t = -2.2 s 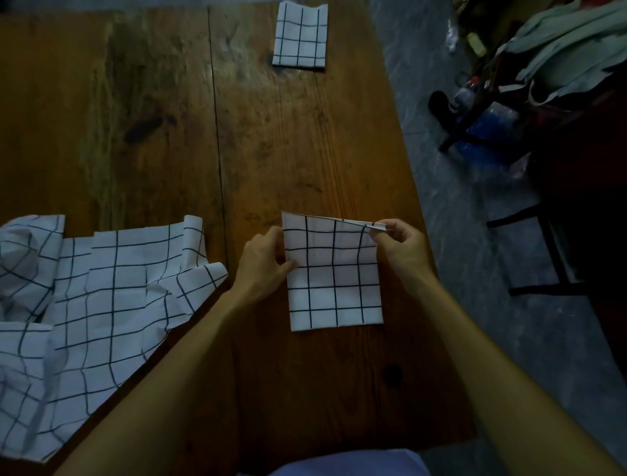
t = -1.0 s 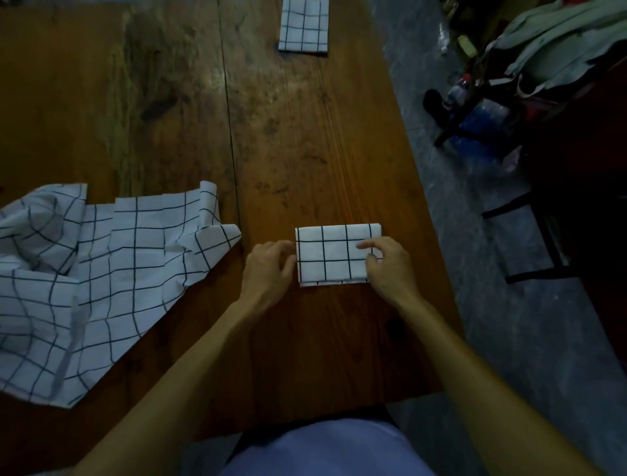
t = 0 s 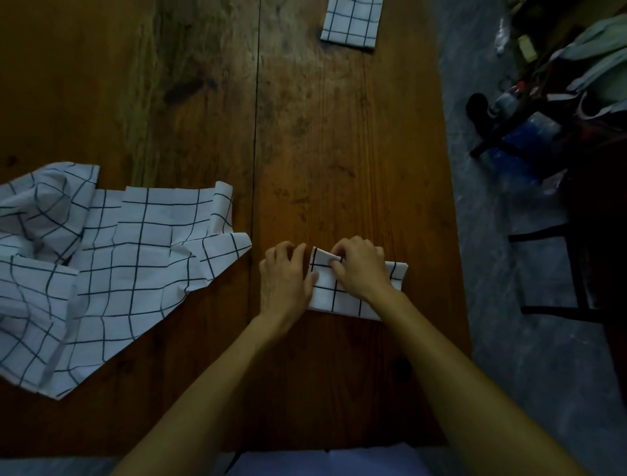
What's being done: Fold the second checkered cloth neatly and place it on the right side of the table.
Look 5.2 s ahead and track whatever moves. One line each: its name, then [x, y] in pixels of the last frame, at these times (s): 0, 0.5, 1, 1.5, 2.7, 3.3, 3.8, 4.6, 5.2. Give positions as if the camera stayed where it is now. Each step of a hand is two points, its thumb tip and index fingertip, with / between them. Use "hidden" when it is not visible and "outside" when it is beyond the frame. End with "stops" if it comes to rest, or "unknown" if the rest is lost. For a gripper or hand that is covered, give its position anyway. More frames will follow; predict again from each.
white checkered cloth: [355, 287] [309, 256] [253, 297] [229, 342] [246, 387] [223, 340] [220, 314] [219, 339] [239, 321]
left hand: [316, 268]/[301, 239] [292, 242]/[290, 232] [193, 255]/[205, 235] [159, 270]/[170, 261] [257, 305]/[251, 301] [194, 236]/[194, 245] [181, 227]/[187, 245] [193, 251]/[200, 257] [231, 280]/[239, 271]
right hand: [331, 257]/[331, 250] [331, 235]/[328, 227] [292, 263]/[295, 239] [297, 281]/[284, 272] [246, 317]/[248, 310] [269, 311]/[274, 318] [300, 319]/[304, 314] [260, 308]/[259, 307] [274, 312]/[291, 276]

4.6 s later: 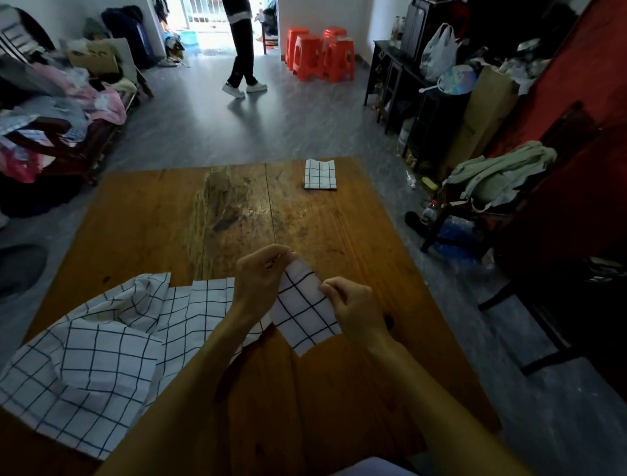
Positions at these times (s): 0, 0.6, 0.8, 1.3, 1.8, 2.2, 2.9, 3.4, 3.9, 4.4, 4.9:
white checkered cloth: [303, 306] [310, 300] [323, 295] [376, 311] outside outside outside [510, 150] [439, 90] [364, 79] [297, 92]
left hand: [291, 253]/[296, 253] [309, 264]/[311, 262] [327, 273]/[320, 267] [355, 293]/[348, 273] [541, 354]/[542, 337] outside [593, 229]/[584, 211] [475, 164]/[463, 152] [419, 101]/[407, 94] [349, 95]/[340, 86] [291, 101]/[279, 102]
right hand: [321, 285]/[319, 290] [326, 296]/[330, 280] [330, 283]/[327, 289] [396, 299]/[388, 293] [583, 367]/[574, 362] outside [625, 236]/[620, 232] [489, 164]/[487, 161] [428, 101]/[426, 98] [360, 87]/[357, 87] [292, 93]/[288, 95]

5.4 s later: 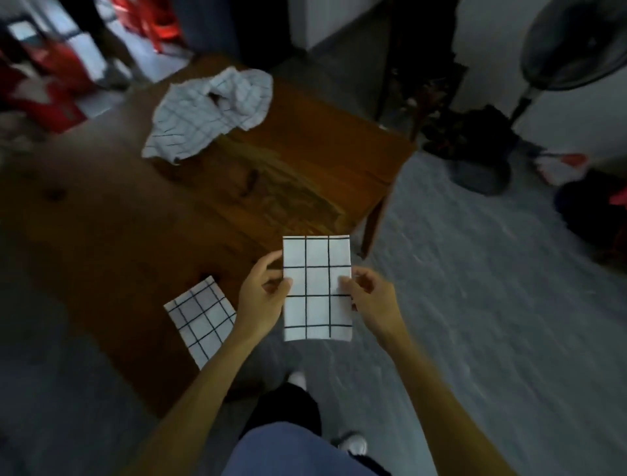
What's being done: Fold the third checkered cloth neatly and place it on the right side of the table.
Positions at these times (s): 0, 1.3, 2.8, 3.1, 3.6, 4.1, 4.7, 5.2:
white checkered cloth: [317, 288] [275, 261] stops
white checkered cloth: [233, 96] [233, 96] [233, 96] [233, 96] [233, 96] [233, 96] [226, 93] [202, 44]
left hand: [292, 279]/[284, 253] [332, 93]/[314, 89] outside/[297, 1] outside outside/[209, 9] [213, 39]/[211, 48] [212, 62]/[214, 63] outside
right hand: [344, 277]/[342, 274] [353, 91]/[347, 84] outside outside outside [199, 35]/[194, 46] [206, 61]/[207, 71] outside

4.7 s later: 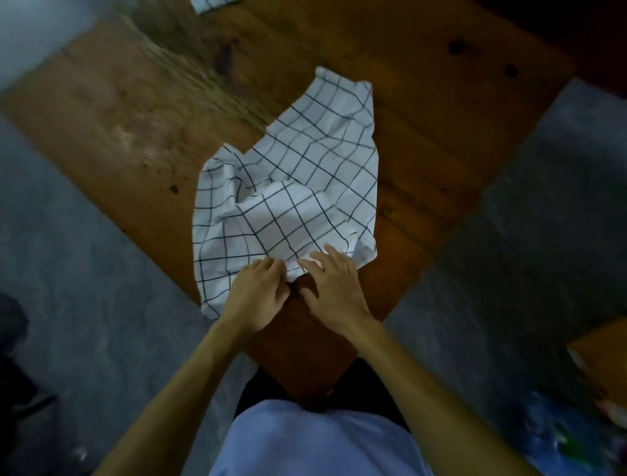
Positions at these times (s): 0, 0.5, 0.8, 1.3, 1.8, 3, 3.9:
white checkered cloth: [269, 234] [268, 206] [272, 202] [307, 172] [311, 198] [315, 266] [314, 260]
left hand: [289, 283]/[284, 276] [200, 215]/[214, 206] [156, 184]/[159, 162] [174, 30]/outside [207, 109]/[206, 107] [290, 331]/[274, 297] [217, 224]/[219, 244]
right hand: [302, 283]/[300, 259] [330, 170]/[329, 153] [457, 21]/[454, 32] outside [318, 60]/[312, 53] [380, 289]/[373, 252] [289, 224]/[282, 210]

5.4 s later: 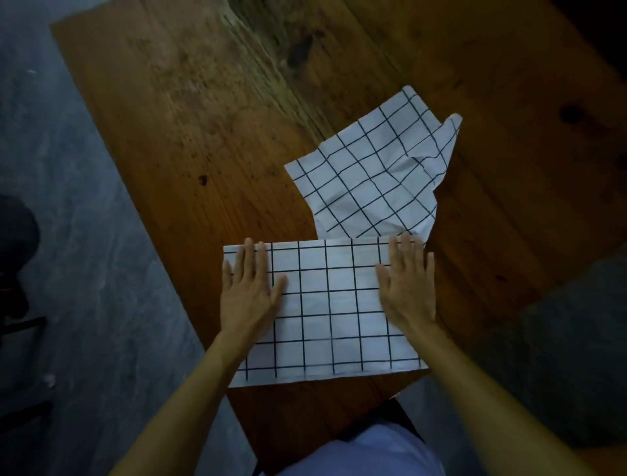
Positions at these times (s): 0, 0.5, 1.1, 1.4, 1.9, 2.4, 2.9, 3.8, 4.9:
white checkered cloth: [328, 309] [328, 309] [327, 309] [326, 307] [312, 296] [300, 405] [347, 456] [352, 372] [378, 368]
left hand: [283, 274]/[257, 241] [279, 269]/[257, 241] [302, 261]/[308, 246] [300, 256]/[319, 236] [279, 224]/[295, 194] [298, 301]/[294, 248] [317, 300]/[307, 298] [284, 322]/[248, 278] [246, 271]/[249, 264]
right hand: [381, 262]/[397, 235] [366, 262]/[375, 234] [338, 252]/[340, 229] [327, 246]/[329, 239] [308, 235]/[325, 247] [306, 281]/[308, 273] [317, 286]/[319, 212] [332, 264]/[333, 246] [441, 235]/[453, 179]

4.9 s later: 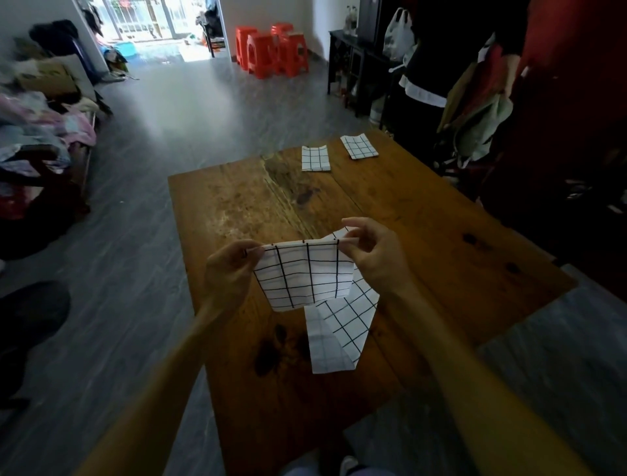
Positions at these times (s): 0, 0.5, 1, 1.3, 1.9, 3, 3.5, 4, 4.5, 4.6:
white checkered cloth: [306, 275] [309, 275] [309, 281] [306, 282] [324, 269] [289, 290] [289, 305] [280, 311] [301, 270] [302, 267]
left hand: [262, 251]/[264, 244] [265, 248]/[264, 239] [283, 251]/[285, 244] [290, 251]/[291, 245] [287, 282]/[290, 277] [264, 291]/[254, 306] [258, 274]/[262, 270] [260, 267]/[259, 267] [273, 246]/[273, 241] [275, 239]/[275, 237]
right hand: [338, 242]/[341, 222] [346, 238]/[347, 218] [332, 249]/[331, 233] [316, 237]/[311, 234] [326, 217]/[322, 213] [297, 240]/[297, 231] [285, 260]/[285, 252] [294, 278]/[303, 278] [315, 242]/[318, 244] [318, 236]/[319, 237]

